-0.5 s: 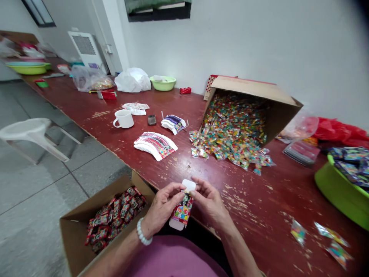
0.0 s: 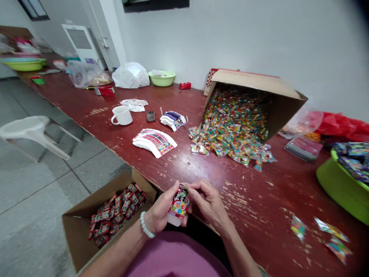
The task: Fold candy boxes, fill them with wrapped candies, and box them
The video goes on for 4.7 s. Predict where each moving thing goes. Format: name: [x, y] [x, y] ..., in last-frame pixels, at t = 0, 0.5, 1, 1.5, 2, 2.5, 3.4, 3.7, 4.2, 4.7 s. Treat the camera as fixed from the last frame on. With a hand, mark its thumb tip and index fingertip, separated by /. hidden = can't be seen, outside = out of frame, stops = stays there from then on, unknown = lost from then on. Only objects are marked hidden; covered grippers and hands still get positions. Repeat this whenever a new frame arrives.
colorful candy box: [179, 205] [185, 203] [178, 203] [167, 194] [177, 185] [186, 199] [187, 201] [183, 201] [181, 202] [179, 205]
wrapped candy packet: hidden hidden hidden [201, 150] [200, 173] [203, 188] hidden hidden hidden hidden
left hand: [181, 182]/[195, 192] [185, 183]/[198, 192] [181, 179]/[191, 182] [173, 191]/[172, 178] [174, 181]/[167, 178] [189, 208]/[189, 191] [190, 187]/[198, 190] [187, 182]/[191, 188] [183, 178]/[193, 186] [180, 181]/[197, 190]

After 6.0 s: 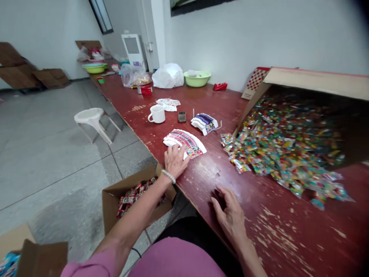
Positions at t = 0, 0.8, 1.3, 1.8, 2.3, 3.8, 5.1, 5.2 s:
colorful candy box: [194, 152] [197, 153] [204, 165] [216, 219] [215, 212] [214, 221] [215, 215] [213, 214]
left hand: [189, 158]/[186, 149] [194, 157]/[190, 152] [202, 170]/[195, 167] [219, 229]/[233, 227] [230, 222]/[228, 221] [218, 195]/[230, 204] [219, 190]/[231, 199] [219, 191]/[229, 197]
right hand: [215, 198]/[217, 188] [216, 198]/[215, 190] [222, 191]/[225, 182] [227, 203]/[218, 195] [226, 207]/[215, 200] unknown

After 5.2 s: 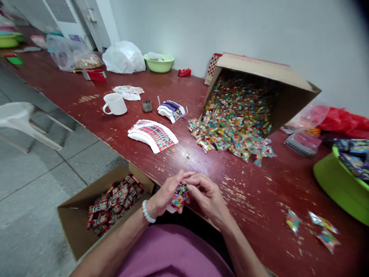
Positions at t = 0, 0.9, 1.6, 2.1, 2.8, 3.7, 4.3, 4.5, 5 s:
colorful candy box: [179, 195] [173, 188] [188, 201] [186, 194] [182, 194] [180, 200] [172, 199] [153, 200] hidden
wrapped candy packet: hidden [209, 157] [197, 183] hidden hidden hidden hidden hidden hidden
left hand: [184, 174]/[195, 177] [174, 177]/[172, 172] [193, 217]/[200, 193] [193, 203]/[197, 188] [187, 178]/[191, 181] [184, 178]/[196, 180] [175, 178]/[181, 184] [152, 179]/[159, 182] [162, 149]/[158, 142]
right hand: [189, 187]/[184, 187] [214, 157]/[211, 159] [204, 179]/[200, 179] [202, 183]/[197, 181] [192, 187]/[193, 175] [189, 189]/[187, 191] [172, 207]/[172, 182] [160, 211]/[164, 179] [184, 184]/[183, 176]

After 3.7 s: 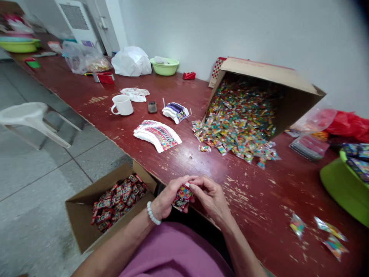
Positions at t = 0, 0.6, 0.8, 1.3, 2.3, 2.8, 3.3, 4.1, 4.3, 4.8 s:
colorful candy box: [183, 197] [175, 196] [157, 196] hidden hidden hidden hidden hidden hidden hidden
colorful candy box: hidden hidden hidden [169, 144] [180, 193] [182, 190] [192, 178] [188, 196] stops
left hand: [187, 176]/[198, 179] [178, 176]/[183, 182] [156, 176]/[163, 179] [166, 148]/[162, 141] [184, 198]/[194, 203] [194, 200]/[195, 199] [194, 186]/[188, 162] [192, 182]/[194, 184] [192, 181]/[190, 172] [189, 173]/[201, 182]
right hand: [191, 186]/[190, 188] [175, 203]/[175, 180] [163, 206]/[167, 176] [186, 182]/[186, 175] [192, 178]/[186, 176] [191, 186]/[184, 179] [201, 174]/[202, 167] [198, 181]/[199, 174] [198, 182]/[196, 184] [194, 184]/[193, 185]

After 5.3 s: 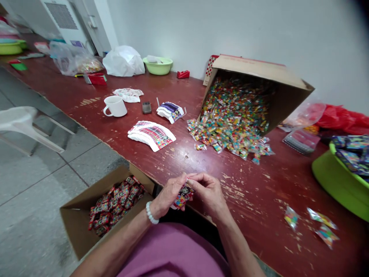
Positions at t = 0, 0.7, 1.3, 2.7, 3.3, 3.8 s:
colorful candy box: [182, 196] [181, 196] [177, 187] [162, 185] [176, 197] [175, 194]
wrapped candy packet: [201, 147] [201, 147] [199, 147] [199, 172] [185, 184] hidden
left hand: [187, 174]/[198, 178] [184, 173]/[196, 178] [176, 169]/[183, 168] [167, 186]/[169, 178] [182, 201]/[187, 187] [175, 174]/[186, 174]
right hand: [189, 181]/[190, 185] [189, 181]/[187, 186] [200, 155]/[196, 148] [201, 173]/[199, 166] [190, 183]/[190, 177] [187, 186]/[189, 177]

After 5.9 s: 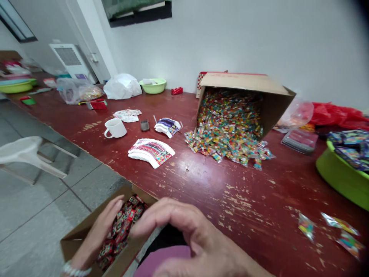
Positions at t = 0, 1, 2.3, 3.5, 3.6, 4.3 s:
colorful candy box: hidden [174, 155] [185, 155] [196, 214] [196, 223] [192, 231]
stack of flat red candy boxes: [151, 152] [167, 153] [171, 151] [167, 159] stops
handful of wrapped candies: [259, 155] [259, 155] [258, 158] [231, 176] stops
left hand: [127, 200]/[129, 194] [166, 147]/[157, 140] [174, 168]/[174, 163] [195, 204]/[191, 200] [199, 221]/[202, 214] [203, 228]/[202, 228]
right hand: outside/[137, 222] [201, 203]/[195, 199] [259, 150]/[259, 146] [203, 189]/[201, 184] [199, 196]/[195, 193] [197, 213]/[189, 203]

